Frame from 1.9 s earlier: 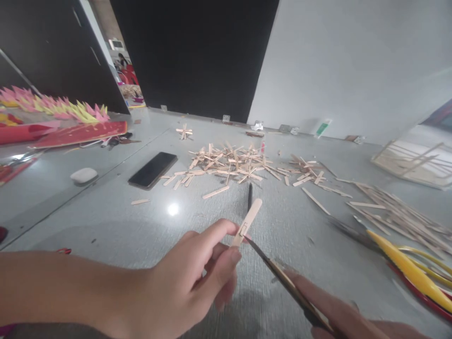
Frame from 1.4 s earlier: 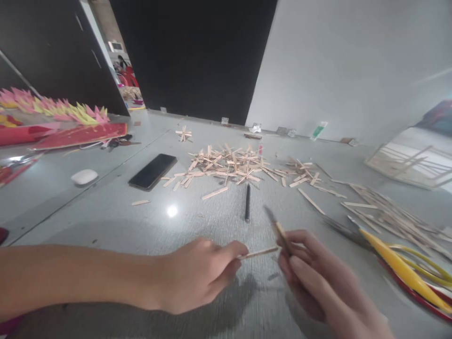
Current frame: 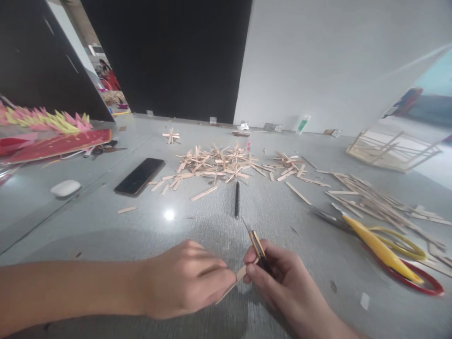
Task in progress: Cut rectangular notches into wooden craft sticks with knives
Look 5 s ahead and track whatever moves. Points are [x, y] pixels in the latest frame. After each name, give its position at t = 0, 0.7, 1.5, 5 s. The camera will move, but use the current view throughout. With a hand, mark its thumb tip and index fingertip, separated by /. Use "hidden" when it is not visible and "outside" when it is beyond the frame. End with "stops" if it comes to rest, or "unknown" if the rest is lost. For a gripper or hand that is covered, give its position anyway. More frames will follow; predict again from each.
notched wooden craft stick: [239, 277] [236, 275] [233, 275] [236, 256]
yellow and black utility knife: [261, 258] [260, 258] [262, 255] [278, 264]
left hand: [225, 279]/[227, 291] [223, 275]/[229, 286] [225, 271]/[230, 282] [225, 251]/[216, 267]
right hand: [243, 261]/[247, 268] [238, 262]/[243, 269] [241, 257]/[244, 264] [284, 271]/[255, 252]

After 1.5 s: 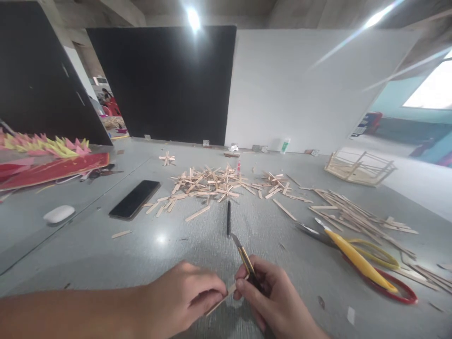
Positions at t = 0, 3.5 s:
notched wooden craft stick: [225, 296] [227, 275]
yellow and black utility knife: [251, 272] [266, 281]
left hand: [217, 292]/[222, 304] [217, 271]/[209, 289]
right hand: [232, 276]/[236, 284] [272, 287]/[245, 270]

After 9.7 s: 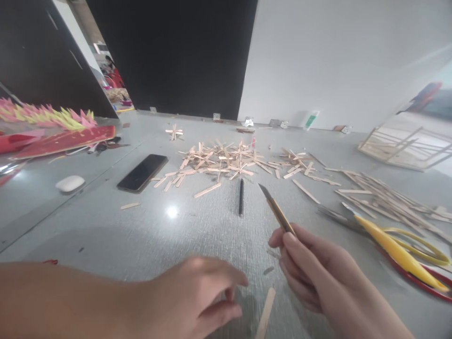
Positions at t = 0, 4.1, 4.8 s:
notched wooden craft stick: [266, 315] [257, 283] [255, 282]
left hand: [239, 315]/[251, 300] [250, 321]/outside [249, 306]/outside

